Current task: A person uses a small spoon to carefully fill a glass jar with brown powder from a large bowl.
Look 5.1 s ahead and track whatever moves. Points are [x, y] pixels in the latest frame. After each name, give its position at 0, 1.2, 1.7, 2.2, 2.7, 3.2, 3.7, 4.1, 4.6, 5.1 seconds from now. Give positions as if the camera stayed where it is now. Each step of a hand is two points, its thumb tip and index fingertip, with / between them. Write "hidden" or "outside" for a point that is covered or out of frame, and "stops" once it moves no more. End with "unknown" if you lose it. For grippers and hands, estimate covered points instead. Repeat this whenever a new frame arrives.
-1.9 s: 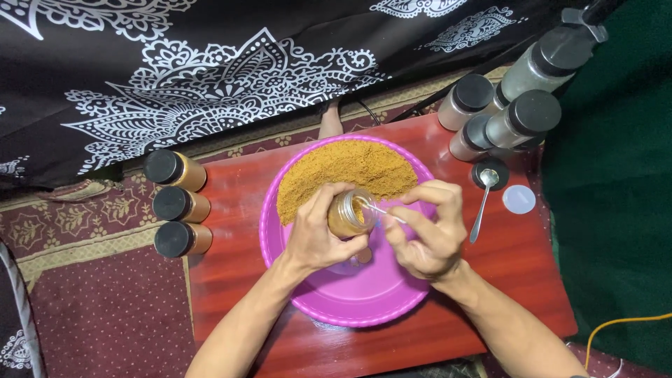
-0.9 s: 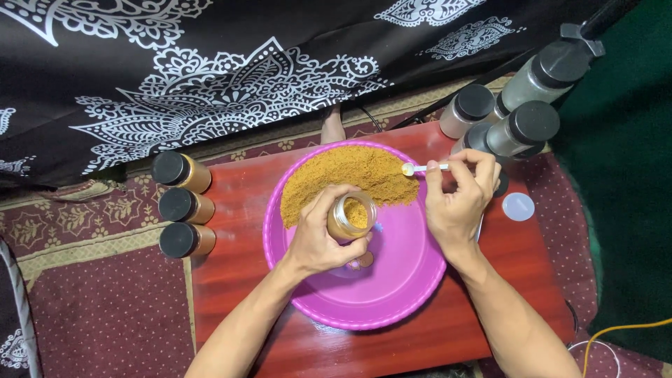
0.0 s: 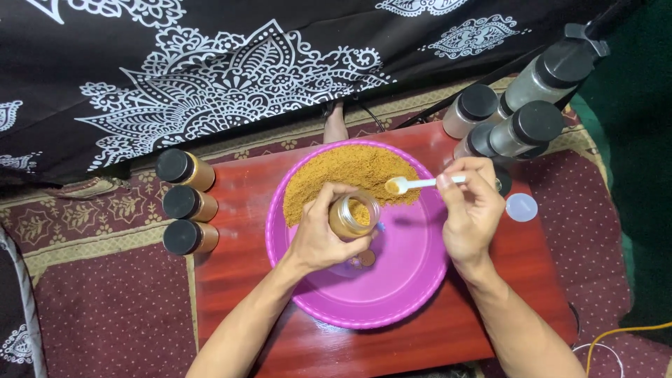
small white plastic spoon: [422, 183] [422, 190] [423, 174] [412, 172] [421, 182] [395, 212] [381, 222] [415, 199] [418, 168] [413, 167]
left hand: [374, 235]/[356, 190] [371, 243]/[368, 197] [375, 244]/[366, 197] [375, 244]/[366, 199] [371, 243]/[357, 198] [372, 247]/[363, 202] [374, 251]/[367, 207] stops
right hand: [442, 173]/[435, 188] [438, 187]/[439, 194] [435, 170]/[438, 179] [420, 174]/[421, 175] [437, 175]/[432, 185] [406, 207]/[405, 213] [383, 227]/[387, 225] [430, 201]/[429, 204] [431, 166]/[431, 174] [423, 169]/[421, 172]

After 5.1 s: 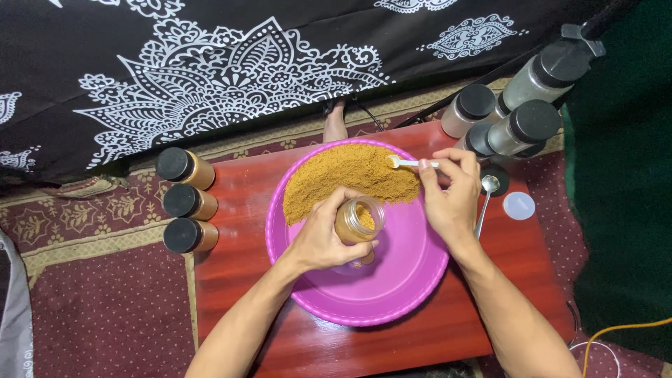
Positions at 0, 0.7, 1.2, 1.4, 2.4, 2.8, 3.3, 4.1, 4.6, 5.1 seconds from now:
small white plastic spoon: [412, 163] [394, 204] [378, 214] [413, 198] [405, 164] [420, 164] [397, 201] [406, 197] [403, 210] [390, 223]
right hand: [422, 164]/[419, 167] [409, 201]/[409, 208] [386, 222]/[389, 222] [439, 199]/[432, 205] [417, 162]/[415, 169] [440, 158]/[428, 170] [412, 193]/[409, 206] [426, 205]/[423, 207] [423, 202]/[420, 216] [401, 224]/[409, 230]

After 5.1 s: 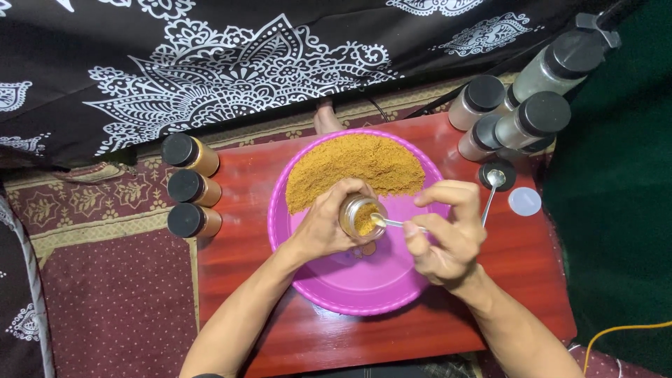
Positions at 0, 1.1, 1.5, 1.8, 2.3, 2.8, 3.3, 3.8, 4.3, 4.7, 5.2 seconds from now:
small open glass jar of brown powder: [362, 219] [374, 236] [371, 237] [371, 238] stops
small white plastic spoon: [395, 224] [415, 158] [414, 159] [415, 160] [421, 153] [420, 159] [420, 169] [421, 167] [410, 165] [418, 161] [424, 163]
left hand: [380, 237]/[370, 194] [381, 274]/[388, 216] [382, 282]/[390, 223] [378, 284]/[388, 223] [325, 248]/[323, 214] [334, 237]/[334, 226] [334, 246]/[335, 230] [338, 240]/[327, 231] [337, 241]/[328, 223] [338, 257]/[335, 242] [373, 292]/[353, 227]
right hand: [406, 225]/[414, 231] [429, 155]/[429, 168] [430, 157]/[427, 170] [430, 158]/[428, 171] [439, 152]/[432, 164] [437, 154]/[433, 168] [437, 166]/[434, 182] [437, 164]/[435, 179] [421, 166]/[418, 171] [433, 161]/[428, 169] [444, 161]/[433, 168]

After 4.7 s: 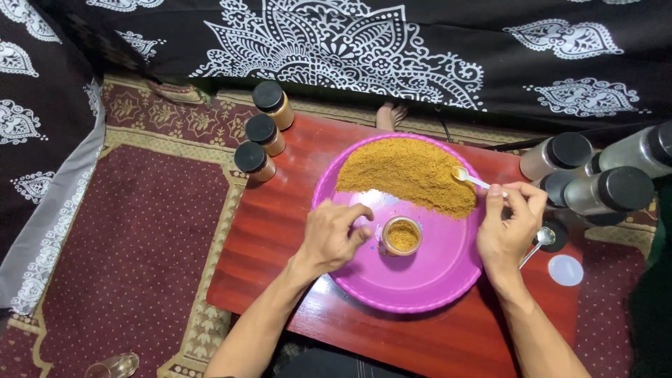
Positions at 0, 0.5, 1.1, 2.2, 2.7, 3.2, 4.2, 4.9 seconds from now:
small open glass jar of brown powder: [401, 237] [401, 237] [402, 235] [402, 234] [400, 234] [398, 229] [390, 214] [396, 222]
small white plastic spoon: [479, 182] [485, 185] [457, 227] [413, 237] [423, 249] [460, 223] [486, 187] [413, 230]
left hand: [372, 235]/[370, 224] [392, 278]/[394, 215] [403, 264]/[416, 214] [407, 264]/[413, 214] [403, 256]/[408, 211] [401, 246]/[406, 206] [399, 235]/[395, 191] [403, 243]/[405, 200]
right hand: [495, 186]/[486, 193] [507, 189]/[492, 193] [485, 225]/[467, 238] [423, 250]/[428, 253] [431, 257]/[437, 259] [483, 231]/[480, 242] [503, 190]/[491, 199] [423, 242]/[428, 240]

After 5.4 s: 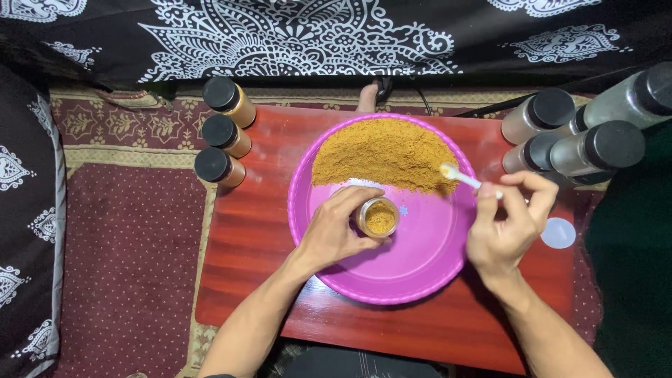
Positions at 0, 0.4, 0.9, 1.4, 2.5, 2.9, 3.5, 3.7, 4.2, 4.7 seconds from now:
small open glass jar of brown powder: [377, 218] [377, 218] [376, 217] [377, 218] [364, 207] [369, 209] [375, 219] [378, 224] [376, 222] [374, 218]
small white plastic spoon: [467, 181] [464, 166] [465, 186] [392, 230] [456, 163] [461, 161] [423, 225] [398, 233] [455, 186] [460, 166]
left hand: [389, 242]/[380, 193] [386, 240]/[383, 193] [384, 240]/[384, 193] [386, 241]/[386, 195] [384, 231]/[367, 182] [382, 232]/[373, 185] [385, 242]/[383, 194] [385, 248]/[386, 202] [383, 246]/[382, 199] [381, 243]/[379, 195]
right hand: [493, 185]/[485, 197] [481, 164]/[481, 181] [490, 186]/[472, 197] [404, 243]/[408, 240] [474, 166]/[474, 176] [477, 164]/[469, 173] [447, 235]/[439, 235] [409, 244]/[412, 240] [475, 192]/[468, 201] [478, 169]/[473, 180]

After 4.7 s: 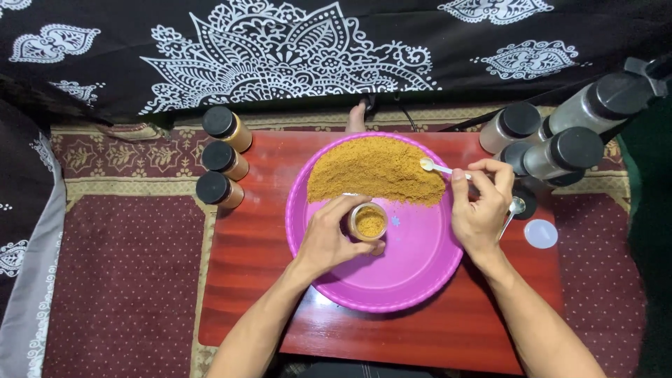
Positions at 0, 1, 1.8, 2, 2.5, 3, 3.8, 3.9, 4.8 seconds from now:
small white plastic spoon: [443, 169] [408, 227] [438, 197] [458, 181] [449, 189] [448, 175] [413, 219] [406, 225] [444, 207]
right hand: [459, 170]/[456, 181] [425, 234]/[422, 237] [458, 198]/[456, 209] [476, 177]/[472, 191] [465, 179]/[463, 201] [463, 173]/[456, 186] [434, 217]/[424, 228] [425, 225]/[417, 235] [463, 211]/[460, 222]

